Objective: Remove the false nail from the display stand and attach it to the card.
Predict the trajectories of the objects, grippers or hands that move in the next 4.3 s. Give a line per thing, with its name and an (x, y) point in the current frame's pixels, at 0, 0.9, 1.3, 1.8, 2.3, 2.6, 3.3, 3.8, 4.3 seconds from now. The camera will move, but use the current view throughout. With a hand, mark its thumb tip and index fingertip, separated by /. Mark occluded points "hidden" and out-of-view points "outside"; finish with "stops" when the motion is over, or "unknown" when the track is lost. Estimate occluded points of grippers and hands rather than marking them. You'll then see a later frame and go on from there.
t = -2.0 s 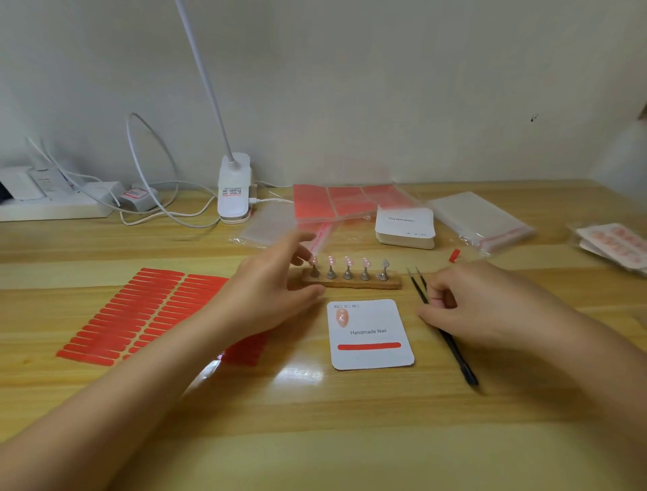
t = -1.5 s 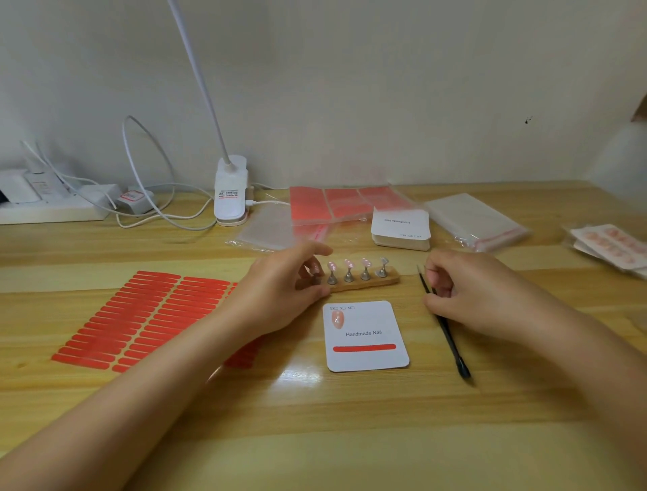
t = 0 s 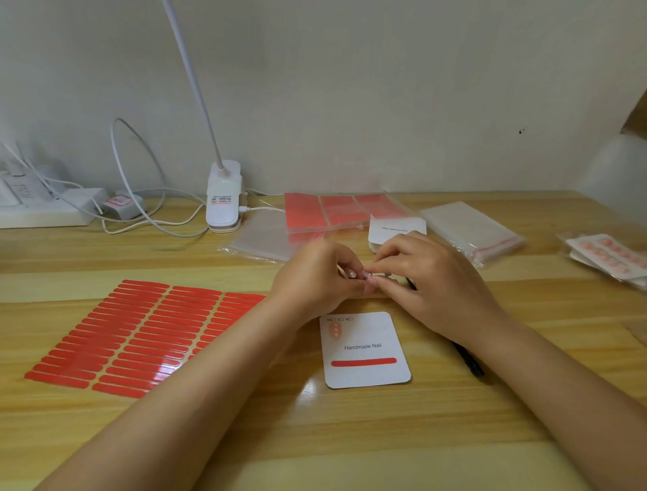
pink false nail: (367, 274) (379, 235) (356, 297) (351, 324) (350, 326) stops
left hand: (381, 283)/(365, 280) (363, 273)/(362, 250) (341, 330)/(343, 317) (339, 354)/(343, 340) (339, 354)/(344, 346) (338, 353)/(341, 343) stops
right hand: (373, 279)/(366, 271) (379, 236)/(371, 236) (358, 301)/(344, 297) (351, 332)/(341, 323) (347, 335)/(337, 323) (347, 335)/(339, 327) (348, 332)/(357, 352) (360, 320)/(367, 347) (364, 317)/(356, 339)

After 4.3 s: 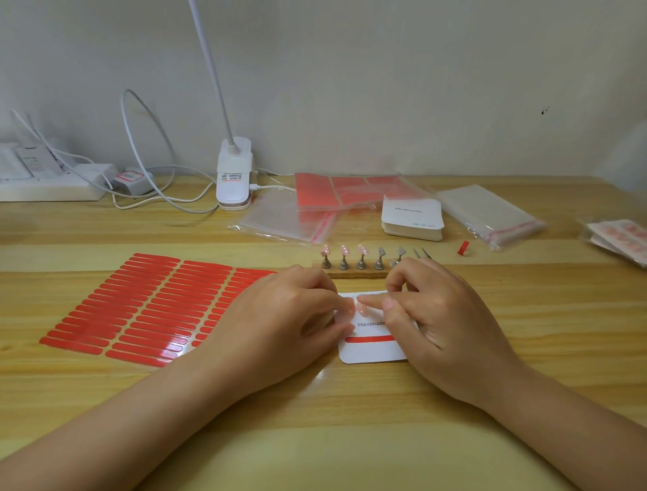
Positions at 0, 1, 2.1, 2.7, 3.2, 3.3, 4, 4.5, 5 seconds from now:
white Handmade Nail card: (374, 327) (371, 328) (381, 340) stops
pink false nail: (361, 250) (361, 250) (361, 250) (363, 251) (365, 251) (364, 251) (388, 209) (392, 280) (381, 314)
left hand: (351, 329)/(351, 319) (360, 314)/(363, 279) (370, 265)/(368, 233) (370, 261)/(369, 233) (370, 264)/(368, 236) (371, 264)/(368, 238) (371, 267)/(373, 223) (372, 302)/(376, 290) (375, 337)/(368, 322)
right hand: (379, 291)/(369, 315) (377, 296)/(388, 331) (373, 259)/(382, 260) (365, 257)/(360, 245) (367, 248)/(362, 246) (366, 247)/(364, 247) (389, 206)/(383, 207) (392, 281)/(385, 283) (388, 317)/(379, 314)

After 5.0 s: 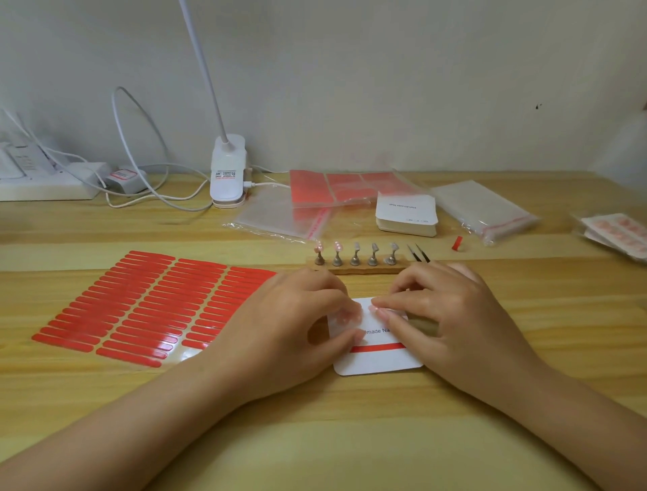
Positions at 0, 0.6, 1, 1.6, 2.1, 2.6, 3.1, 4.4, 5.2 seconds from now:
white Handmade Nail card: (373, 336) (372, 336) (369, 335) (372, 335) (371, 335) (361, 330) stops
pink false nail: (373, 309) (368, 313) (368, 314) (369, 315) (366, 314) (360, 310) (360, 311) (353, 310) (353, 310)
left hand: (367, 331)/(361, 317) (363, 321)/(360, 319) (363, 323)/(361, 319) (366, 327)/(361, 320) (365, 323)/(362, 317) (326, 266)/(346, 255) (352, 262)/(345, 242) (343, 257)/(337, 257) (348, 255)/(338, 258)
right hand: (380, 312)/(372, 309) (371, 318)/(365, 315) (380, 314)/(381, 328) (385, 306)/(370, 322) (383, 308)/(371, 327) (376, 315)/(352, 320) (373, 309)/(362, 327) (325, 240)/(322, 229) (338, 242)/(338, 247)

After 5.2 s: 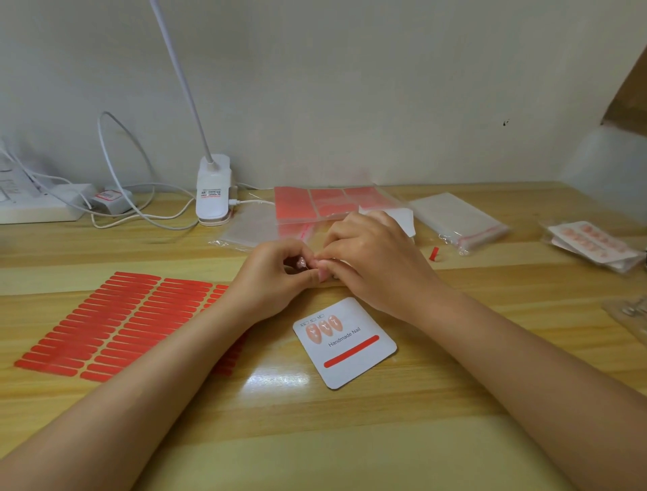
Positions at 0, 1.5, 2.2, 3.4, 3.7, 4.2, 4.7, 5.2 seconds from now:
pink false nail: (312, 262) (361, 304) (353, 308) (351, 313) stops
left hand: (330, 269)/(320, 273) (339, 341)/(348, 324) (332, 331)/(353, 324) (331, 330)/(354, 322) (332, 328)/(353, 324) (318, 286)/(337, 278) (315, 273)/(305, 268) (308, 271)/(306, 271)
right hand: (319, 258)/(320, 262) (360, 308)/(353, 307) (357, 308)/(350, 309) (361, 314)/(356, 330) (366, 304)/(358, 324) (363, 303)/(371, 331) (359, 307)/(370, 336) (353, 319)/(350, 322)

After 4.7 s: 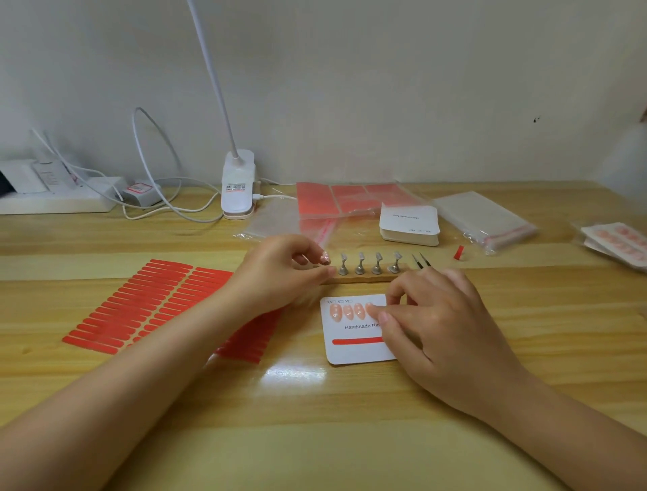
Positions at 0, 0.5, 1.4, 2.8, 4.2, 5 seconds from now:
white Handmade Nail card: (362, 329) (362, 331) (350, 315) (350, 315) (378, 322) (378, 322)
pink false nail: (371, 310) (373, 313) (352, 293) stops
pink false nail: (325, 257) (325, 257) (323, 257) (370, 298) (394, 298) (391, 301)
left hand: (339, 268)/(329, 263) (331, 266)/(330, 266) (331, 264)/(329, 264) (338, 265)/(330, 263) (366, 320)/(388, 306) (366, 320)/(388, 310)
right hand: (384, 303)/(393, 332) (377, 315)/(374, 317) (318, 255)/(313, 244) (370, 294)/(365, 309) (398, 305)/(389, 294) (395, 304)/(388, 307)

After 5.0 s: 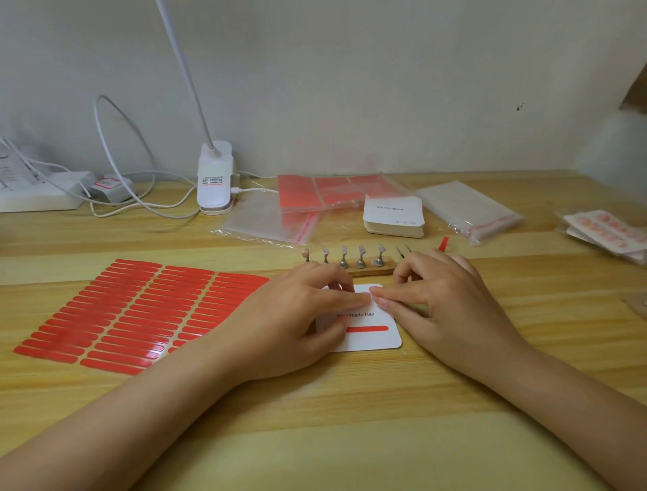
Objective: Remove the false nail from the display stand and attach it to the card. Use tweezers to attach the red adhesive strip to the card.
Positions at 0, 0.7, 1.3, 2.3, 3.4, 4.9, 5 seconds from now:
white Handmade Nail card: (362, 318) (362, 318) (364, 317) (359, 319) (354, 278) (364, 322) (365, 324)
pink false nail: (302, 301) (302, 301) (302, 301) (302, 301) (328, 259) hidden hidden
pink false nail: (314, 297) (314, 297) (314, 297) (314, 297) (343, 260) hidden hidden
pink false nail: (324, 292) (324, 292) (324, 292) (324, 292) (355, 259) hidden hidden
pink false nail: (334, 288) (334, 288) (334, 288) (334, 288) (367, 258) hidden hidden
pink false nail: (375, 296) (376, 297) (377, 297) (379, 299) (381, 258) hidden hidden
black tweezers: (405, 252) (405, 252) (405, 252) (405, 252) (436, 289) (452, 303) (449, 302)
left hand: (349, 317)/(373, 305) (343, 318)/(370, 301) (350, 316)/(374, 302) (352, 309)/(326, 285) (347, 288)/(352, 248) (377, 300)/(380, 305) (373, 302)/(378, 309)
right hand: (379, 299)/(372, 301) (392, 296)/(374, 302) (392, 290)/(373, 297) (374, 302)/(379, 283) (416, 271)/(397, 249) (373, 291)/(372, 295) (373, 295)/(370, 294)

